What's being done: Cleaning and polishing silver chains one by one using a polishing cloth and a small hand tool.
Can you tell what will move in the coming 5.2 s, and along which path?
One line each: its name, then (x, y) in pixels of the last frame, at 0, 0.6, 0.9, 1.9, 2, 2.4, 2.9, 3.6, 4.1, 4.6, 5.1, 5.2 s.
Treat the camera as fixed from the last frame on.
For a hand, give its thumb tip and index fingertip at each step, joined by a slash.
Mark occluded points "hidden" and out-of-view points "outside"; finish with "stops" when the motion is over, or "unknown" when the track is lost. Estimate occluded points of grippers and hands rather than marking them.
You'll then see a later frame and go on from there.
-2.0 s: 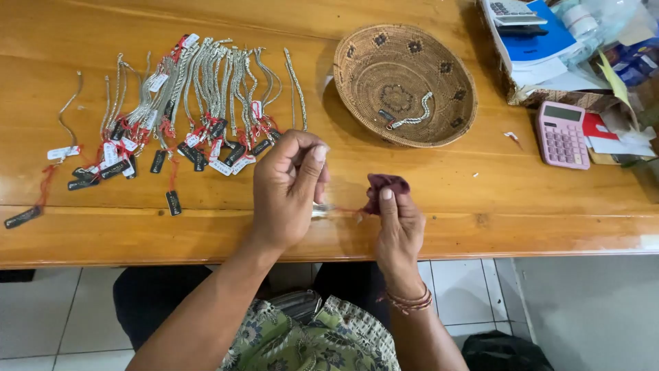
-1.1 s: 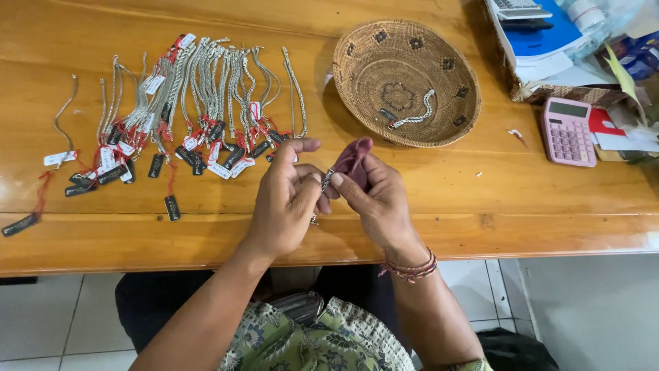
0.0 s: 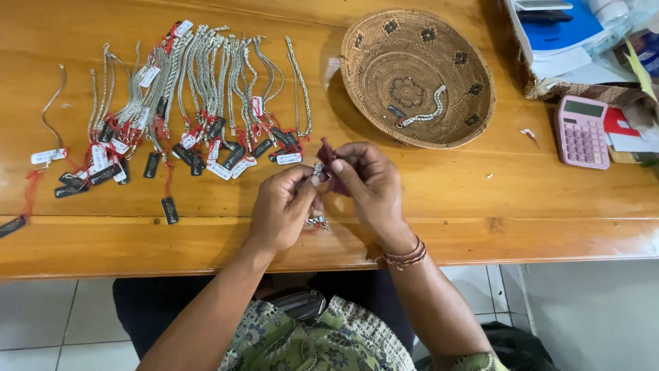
maroon polishing cloth: (331, 167) (324, 181) (327, 185) (326, 179) (327, 176) (329, 179) (330, 173) (348, 170) (334, 175) (337, 173) stops
silver chain bracelet with tags: (316, 196) (317, 216) (316, 220) (316, 225) (318, 226) (323, 228) (318, 226) (317, 203) (308, 238) (312, 243) (318, 250) (318, 250)
left hand: (317, 180)/(327, 188) (320, 181)/(324, 200) (318, 184)/(317, 204) (323, 185)/(323, 208) (322, 190)/(322, 207) (327, 190)/(330, 212) (320, 188)/(314, 207) (321, 187)/(331, 201) (317, 183)/(323, 206) (329, 190)/(326, 213) (328, 190)/(329, 213) (331, 187)/(332, 212)
right hand: (336, 164)/(338, 155) (323, 172)/(318, 173) (319, 175)/(317, 174) (319, 181)/(326, 193) (323, 177)/(331, 195) (330, 168)/(336, 195) (318, 182)/(326, 196) (350, 163)/(331, 165) (320, 184)/(321, 191) (330, 167)/(329, 191) (327, 171)/(328, 182) (326, 173)/(327, 180)

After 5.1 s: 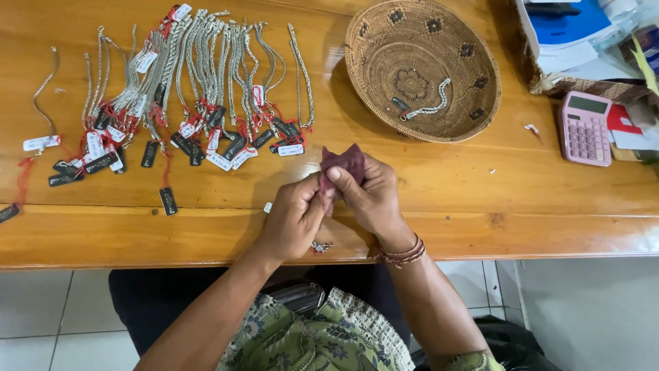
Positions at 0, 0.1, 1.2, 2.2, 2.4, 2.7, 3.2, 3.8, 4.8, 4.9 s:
maroon polishing cloth: (342, 166) (340, 162) (328, 216) (310, 187) (343, 165) (388, 134) (363, 156) (360, 148) (363, 144) (376, 145)
silver chain bracelet with tags: (319, 244) (320, 245) (317, 241) (318, 238) (339, 138) (381, 113) hidden hidden (370, 119) hidden
left hand: (330, 184)/(331, 207) (333, 181)/(334, 206) (317, 172)/(332, 186) (322, 165)/(327, 187) (332, 143)/(341, 164) (377, 116)/(377, 144) (368, 154)/(375, 149) (367, 151)/(378, 144) (368, 121)/(365, 144) (378, 130)/(374, 150)
right hand: (329, 164)/(330, 176) (328, 167)/(328, 173) (336, 215)/(347, 238) (310, 161)/(314, 165) (341, 137)/(339, 143) (394, 108)/(369, 126) (381, 117)/(381, 140) (380, 128)/(372, 126) (373, 125)/(369, 119) (382, 117)/(370, 128)

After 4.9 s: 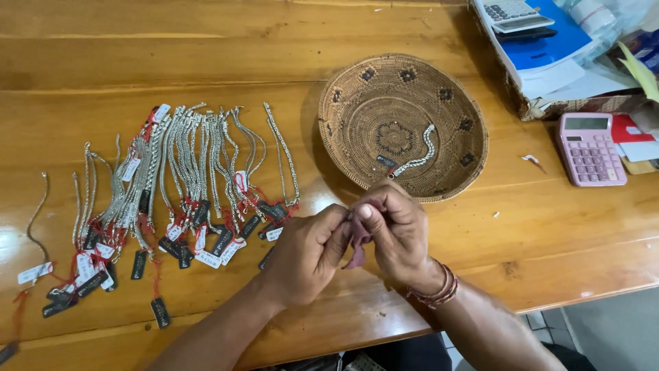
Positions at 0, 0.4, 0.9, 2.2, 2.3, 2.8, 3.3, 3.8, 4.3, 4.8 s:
maroon polishing cloth: (357, 236) (349, 240) (349, 235) (352, 217) (342, 221) (343, 218) (352, 209) (353, 226) (345, 212) (359, 197)
left hand: (355, 223)/(356, 242) (357, 236)/(347, 241) (353, 230)/(345, 240) (342, 219)/(345, 234) (348, 215)/(343, 231) (348, 219)/(347, 232) (355, 224)/(349, 240) (351, 222)/(344, 237) (340, 211)/(350, 218) (351, 226)/(355, 235)
right hand: (358, 208)/(348, 216) (363, 207)/(366, 216) (357, 213)/(357, 216) (362, 199)/(342, 198) (351, 205)/(342, 198) (355, 207)/(357, 212) (354, 201)/(355, 230) (352, 214)/(350, 246) (353, 208)/(340, 206) (366, 195)/(366, 213)

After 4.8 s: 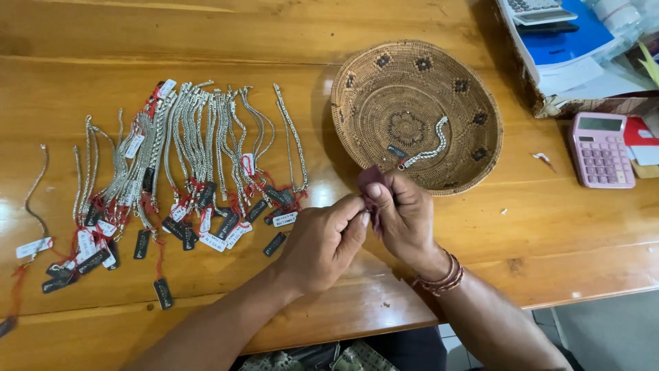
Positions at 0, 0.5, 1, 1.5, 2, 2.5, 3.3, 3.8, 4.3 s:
maroon polishing cloth: (371, 187) (365, 190) (367, 204) (360, 196) (360, 196) (365, 179) (349, 195) (355, 186) (340, 198)
left hand: (364, 215)/(368, 224) (360, 214)/(361, 226) (371, 220)/(363, 233) (361, 213)/(359, 227) (362, 220)/(366, 228) (343, 198)/(352, 204) (351, 199)/(360, 205) (349, 201)/(352, 209) (352, 199)/(353, 203)
right hand: (378, 185)/(377, 203) (368, 193)/(357, 196) (377, 187)/(354, 199) (361, 202)/(342, 194) (381, 183)/(356, 203) (360, 194)/(360, 181) (357, 203)/(356, 206) (362, 190)/(355, 190) (355, 202)/(353, 187)

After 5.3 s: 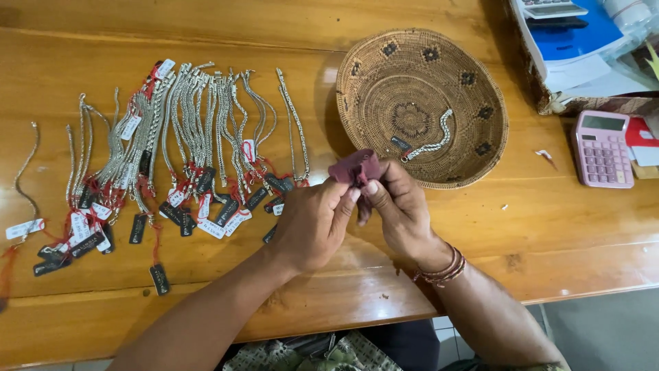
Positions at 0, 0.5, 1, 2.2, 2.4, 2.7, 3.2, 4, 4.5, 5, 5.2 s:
maroon polishing cloth: (356, 170) (370, 175) (367, 171) (375, 176) (378, 189) (385, 183) (393, 174) (371, 189) (388, 184) (362, 191) (371, 186)
left hand: (359, 191)/(359, 204) (367, 191)/(374, 195) (361, 191)/(372, 194) (350, 187)/(352, 198) (369, 200)/(369, 207) (362, 201)/(365, 204) (356, 186)/(359, 184) (356, 189)/(360, 208) (341, 175)/(358, 188) (353, 199)/(367, 161) (365, 203)/(378, 162)
right hand: (372, 182)/(360, 181) (375, 184)/(368, 196) (372, 180)/(354, 176) (364, 179)/(358, 180) (379, 175)/(366, 192) (378, 174)/(372, 196) (407, 161)/(390, 167) (367, 184)/(360, 184) (397, 173)/(372, 176) (355, 180)/(352, 184) (372, 172)/(364, 192)

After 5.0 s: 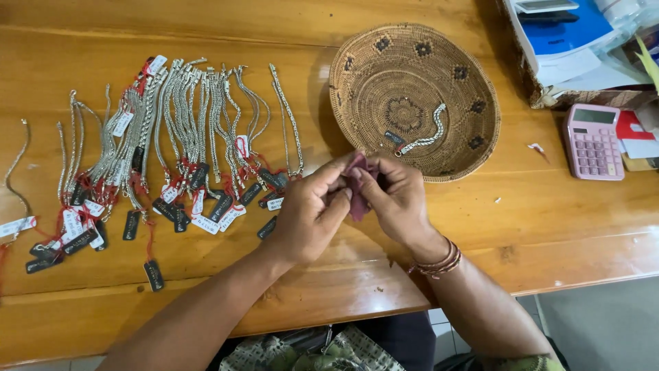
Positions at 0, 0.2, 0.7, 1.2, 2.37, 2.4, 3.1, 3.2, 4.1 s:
maroon polishing cloth: (357, 185) (366, 180) (351, 188) (375, 181) (356, 206) (353, 206) (331, 212) (335, 200) (325, 216)
silver chain bracelet with tags: hidden hidden hidden (318, 155) (340, 186) (338, 186) (320, 177) (321, 175) (299, 170)
left hand: (348, 193)/(361, 156) (360, 197)/(372, 156) (364, 196)/(373, 165) (339, 157)/(359, 158) (347, 174)/(368, 170) (347, 174)/(368, 170) (316, 144)/(338, 148) (318, 147)/(340, 154) (273, 124)/(303, 142)
right hand: (350, 174)/(347, 178) (367, 166)/(359, 186) (351, 179)/(353, 185) (399, 171)/(374, 173) (351, 180)/(344, 206) (351, 181)/(343, 205) (328, 203)/(318, 204) (333, 193)/(318, 193) (319, 207)/(313, 221)

